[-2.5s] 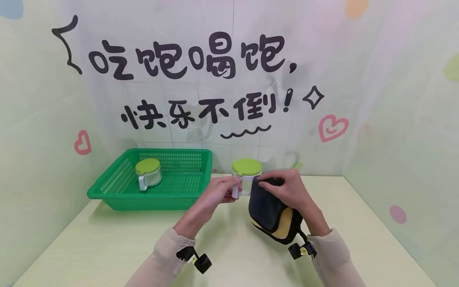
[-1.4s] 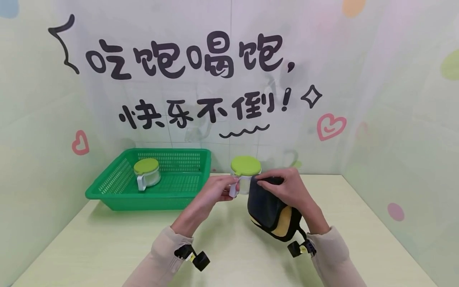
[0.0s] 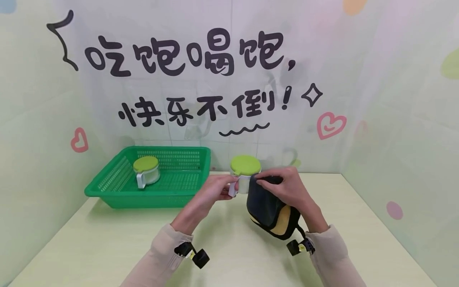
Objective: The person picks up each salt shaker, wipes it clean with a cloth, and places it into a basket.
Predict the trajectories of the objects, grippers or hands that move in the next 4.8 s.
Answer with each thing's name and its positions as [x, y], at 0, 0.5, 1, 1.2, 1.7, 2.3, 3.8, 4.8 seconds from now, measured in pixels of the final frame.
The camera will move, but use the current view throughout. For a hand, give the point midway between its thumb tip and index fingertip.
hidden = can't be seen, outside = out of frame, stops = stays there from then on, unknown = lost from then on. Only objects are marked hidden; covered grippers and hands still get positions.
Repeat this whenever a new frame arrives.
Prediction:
dark blue and yellow cloth: [272, 207] [276, 211] [276, 214] [277, 212] [278, 207] [277, 215] [280, 213] [282, 205]
right hand: [250, 180] [250, 186] [249, 191] [250, 188] [255, 180] [249, 191] [253, 191] [259, 180]

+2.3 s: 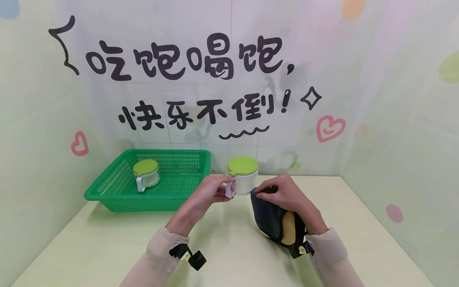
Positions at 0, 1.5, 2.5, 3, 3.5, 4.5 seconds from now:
white salt shaker with green lid: [242, 175] [244, 175] [246, 180] [246, 181] [245, 179] [251, 184]
dark blue and yellow cloth: [277, 218] [280, 216] [282, 208] [281, 210] [281, 216] [277, 202]
right hand: [249, 194] [252, 194] [259, 183] [259, 184] [255, 192] [261, 170]

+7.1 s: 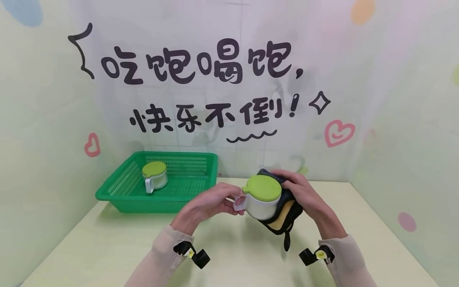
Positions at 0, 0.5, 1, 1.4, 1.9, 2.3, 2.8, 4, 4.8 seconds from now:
white salt shaker with green lid: [263, 197] [271, 212] [266, 206] [269, 206] [263, 198] [267, 202] [265, 203] [245, 180] [187, 155]
dark blue and yellow cloth: [280, 205] [278, 212] [294, 213] [282, 213] [289, 211] [285, 213] [283, 213] [289, 203] [289, 193]
left hand: [234, 199] [244, 203] [238, 198] [239, 198] [235, 192] [237, 196] [237, 195] [218, 178] [171, 154]
right hand: [269, 178] [265, 187] [278, 187] [267, 185] [276, 186] [271, 186] [270, 186] [285, 177] [284, 177]

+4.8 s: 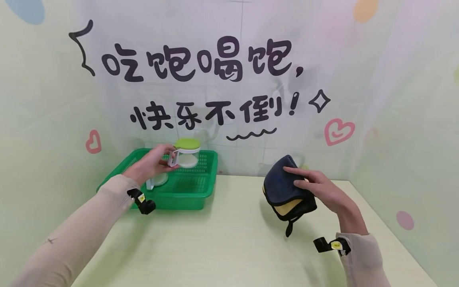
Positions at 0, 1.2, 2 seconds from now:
white salt shaker with green lid: [186, 152] [185, 171] [185, 172]
dark blue and yellow cloth: [288, 191] [288, 196] [296, 214]
left hand: [171, 152] [172, 175] [174, 180]
right hand: [283, 176] [282, 179] [294, 201]

